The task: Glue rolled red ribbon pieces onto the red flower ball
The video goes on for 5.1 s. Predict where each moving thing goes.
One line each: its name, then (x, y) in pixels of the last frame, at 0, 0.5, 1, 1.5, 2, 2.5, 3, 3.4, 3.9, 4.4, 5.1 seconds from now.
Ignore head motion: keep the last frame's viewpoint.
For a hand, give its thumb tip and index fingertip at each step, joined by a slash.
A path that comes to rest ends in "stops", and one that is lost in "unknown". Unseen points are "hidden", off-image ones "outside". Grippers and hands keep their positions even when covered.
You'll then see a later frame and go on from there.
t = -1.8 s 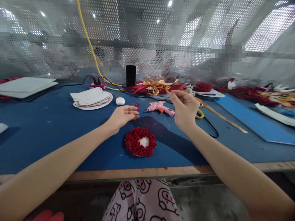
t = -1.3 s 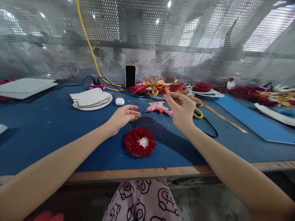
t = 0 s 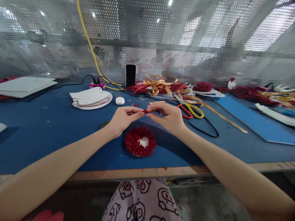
small red ribbon piece: (146, 112) (146, 112) (145, 114) (145, 114) (144, 113) (146, 117) (144, 112) (134, 104) (145, 113) (146, 114) (129, 101)
left hand: (146, 114)/(143, 112) (145, 115)/(144, 113) (144, 115)/(145, 114) (143, 115)/(146, 114) (143, 116)/(146, 115) (148, 120)/(145, 120) (143, 113)/(145, 114) (133, 107)/(133, 105) (145, 115)/(144, 115) (146, 115)/(145, 117) (131, 101)/(129, 104)
right hand: (149, 116)/(148, 106) (149, 115)/(146, 113) (148, 116)/(145, 117) (148, 115)/(146, 117) (149, 115)/(144, 113) (148, 118)/(144, 116) (152, 111)/(151, 114) (151, 109)/(150, 110) (147, 114)/(144, 114) (145, 119)/(139, 109) (175, 86)/(174, 93)

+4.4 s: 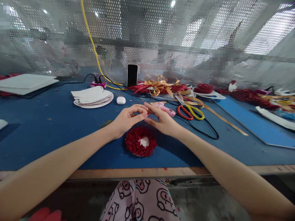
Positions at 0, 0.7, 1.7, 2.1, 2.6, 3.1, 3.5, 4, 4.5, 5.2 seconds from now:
small red ribbon piece: (147, 114) (130, 101) (142, 109) (147, 114) (146, 114) (146, 111) (146, 111) (145, 111) (147, 114) (148, 117)
left hand: (148, 115)/(146, 117) (133, 100)/(130, 103) (145, 111)/(142, 112) (149, 116)/(146, 118) (146, 115)/(146, 117) (146, 111)/(147, 111) (148, 113)/(150, 113) (146, 112)/(146, 113) (148, 115)/(148, 117) (150, 119)/(147, 120)
right hand: (146, 120)/(140, 109) (177, 87)/(176, 93) (151, 112)/(148, 108) (149, 119)/(146, 113) (156, 110)/(154, 109) (156, 114)/(152, 111) (155, 112)/(152, 111) (154, 110)/(152, 110) (151, 116)/(148, 117) (151, 118)/(149, 118)

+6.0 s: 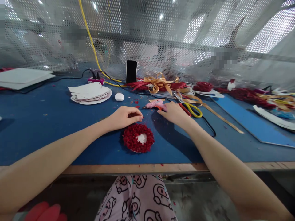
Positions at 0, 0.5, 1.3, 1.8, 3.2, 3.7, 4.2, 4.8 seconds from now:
pink hot glue gun: (156, 105) (155, 96) (151, 116) (151, 117) (151, 118) (152, 117) (150, 122) (159, 105)
small red ribbon piece: (142, 117) (141, 118) (141, 120) (141, 119) (141, 120) (141, 119) (142, 119) (142, 110)
left hand: (143, 118)/(142, 120) (142, 121)/(141, 121) (142, 121)/(142, 121) (142, 121)/(142, 121) (142, 121)/(142, 122) (142, 121)/(142, 121) (142, 121)/(142, 122) (142, 111)/(142, 112)
right hand: (159, 111)/(164, 111) (157, 104)/(159, 95) (154, 114)/(151, 110) (154, 113)/(149, 109) (155, 113)/(148, 110) (157, 113)/(149, 109) (153, 118)/(148, 115) (158, 104)/(161, 96)

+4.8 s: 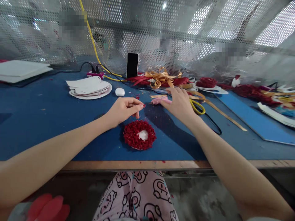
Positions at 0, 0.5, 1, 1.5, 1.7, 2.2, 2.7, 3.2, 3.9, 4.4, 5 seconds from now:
pink hot glue gun: (161, 101) hidden hidden hidden hidden (156, 105) stops
small red ribbon piece: (144, 106) (147, 106) (146, 107) (147, 108) (147, 110) (146, 113) (146, 112) (143, 125) (142, 128) (141, 126) (142, 130)
left hand: (143, 107)/(143, 108) (148, 108)/(148, 107) (148, 109)/(146, 109) (147, 109)/(146, 111) (147, 111)/(146, 114) (146, 114)/(147, 116) (146, 115)/(146, 115) (141, 131)/(142, 122) (139, 130)/(143, 121) (137, 127)/(143, 121) (135, 119)/(140, 117)
right hand: (160, 100)/(163, 91) (148, 109)/(147, 104) (148, 108)/(146, 106) (149, 108)/(146, 106) (149, 111)/(146, 109) (148, 114)/(146, 112) (149, 112)/(147, 113) (147, 127)/(144, 128) (143, 127)/(144, 131) (144, 128)/(143, 131) (151, 126)/(145, 133)

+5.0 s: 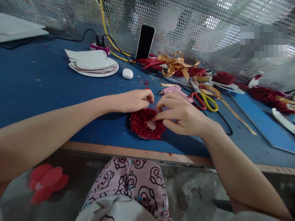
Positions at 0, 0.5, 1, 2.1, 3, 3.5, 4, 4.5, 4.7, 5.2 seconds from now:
pink hot glue gun: (175, 91) (175, 91) (175, 91) (175, 89) (182, 81) (182, 82) (176, 83) (172, 86) stops
small red ribbon piece: (147, 88) (147, 88) (147, 88) (147, 88) (150, 92) (155, 100) stops
left hand: (145, 106)/(151, 105) (145, 106)/(151, 104) (145, 106)/(151, 105) (147, 98)/(151, 93) (148, 99)/(152, 95) (149, 101)/(159, 102) (148, 101)/(155, 103) stops
right hand: (163, 116)/(154, 123) (164, 116)/(154, 122) (162, 116)/(153, 121) (177, 94)/(178, 94) (179, 86)/(180, 90) (178, 87)/(179, 89) (175, 94)/(176, 88) (172, 95)/(173, 90) (172, 94)/(173, 90) (174, 94)/(173, 89)

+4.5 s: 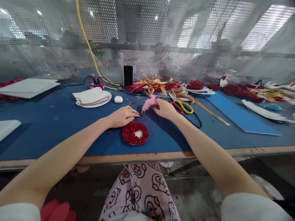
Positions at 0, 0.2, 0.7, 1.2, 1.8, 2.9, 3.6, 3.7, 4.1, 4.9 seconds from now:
pink hot glue gun: (150, 103) (150, 102) (150, 102) (145, 102) (155, 102) (163, 106) stops
small red ribbon piece: (140, 115) (140, 115) (140, 115) (140, 115) (140, 115) (139, 114) (139, 110) (136, 109) (138, 112) (139, 109)
left hand: (134, 117)/(141, 118) (134, 117)/(140, 117) (134, 117)/(140, 118) (135, 117)/(140, 118) (133, 117)/(139, 118) (134, 113)/(137, 113) (137, 109)/(138, 112) (136, 108)/(137, 108) (137, 111)/(134, 106) (137, 109)/(133, 102)
right hand: (154, 108)/(154, 104) (154, 108)/(154, 104) (155, 107)/(154, 103) (154, 101)/(147, 96) (154, 104)/(157, 99) (144, 115)/(142, 117) (142, 109)/(142, 112) (142, 108)/(142, 111) (141, 111)/(141, 113) (140, 112)/(138, 110)

